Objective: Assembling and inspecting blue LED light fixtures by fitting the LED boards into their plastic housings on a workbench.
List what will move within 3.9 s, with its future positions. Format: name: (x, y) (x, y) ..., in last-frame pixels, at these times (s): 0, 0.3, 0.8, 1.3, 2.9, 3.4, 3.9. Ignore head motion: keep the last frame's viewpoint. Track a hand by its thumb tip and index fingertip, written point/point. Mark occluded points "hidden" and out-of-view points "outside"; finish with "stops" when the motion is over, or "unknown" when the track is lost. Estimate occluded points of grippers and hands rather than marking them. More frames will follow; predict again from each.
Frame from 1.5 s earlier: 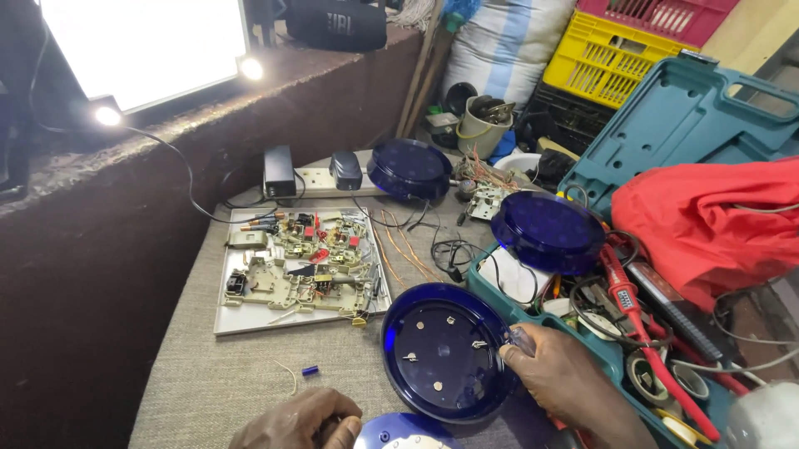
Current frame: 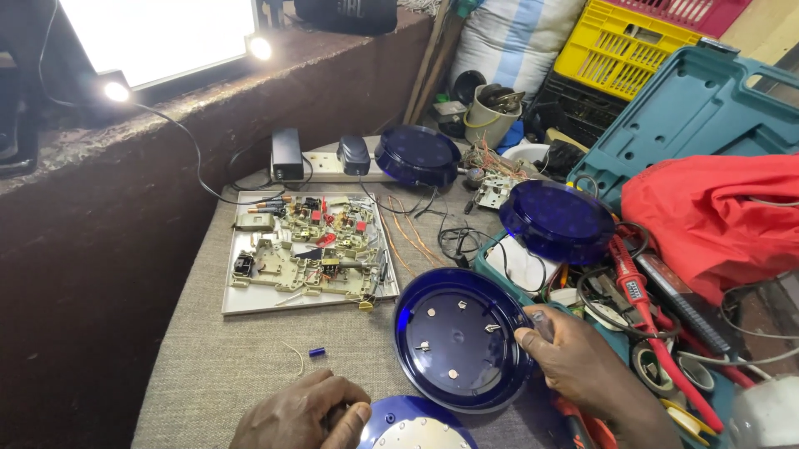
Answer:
clear-handled screwdriver: (543, 327) (553, 329) (549, 335) (560, 387) (504, 328) (499, 328) (492, 332)
left hand: (366, 406)/(365, 408) (360, 402)/(361, 409) (337, 427)/(352, 418) (333, 442)/(340, 441) unknown
right hand: (519, 327)/(517, 318) (526, 328)/(524, 323) (525, 337)/(520, 332) (524, 394)/(517, 406) (496, 331)/(503, 334) (493, 335)/(487, 326) (490, 330)/(488, 337)

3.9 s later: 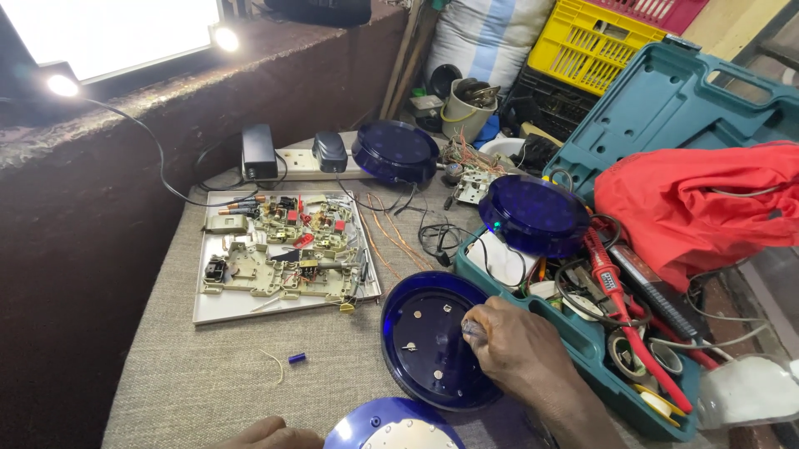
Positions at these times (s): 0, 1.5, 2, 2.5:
clear-handled screwdriver: (473, 329) (481, 327) (479, 331) (499, 318)
right hand: (471, 328)/(469, 335) (478, 335)/(490, 343) (481, 331)/(480, 338) (479, 323)/(471, 323)

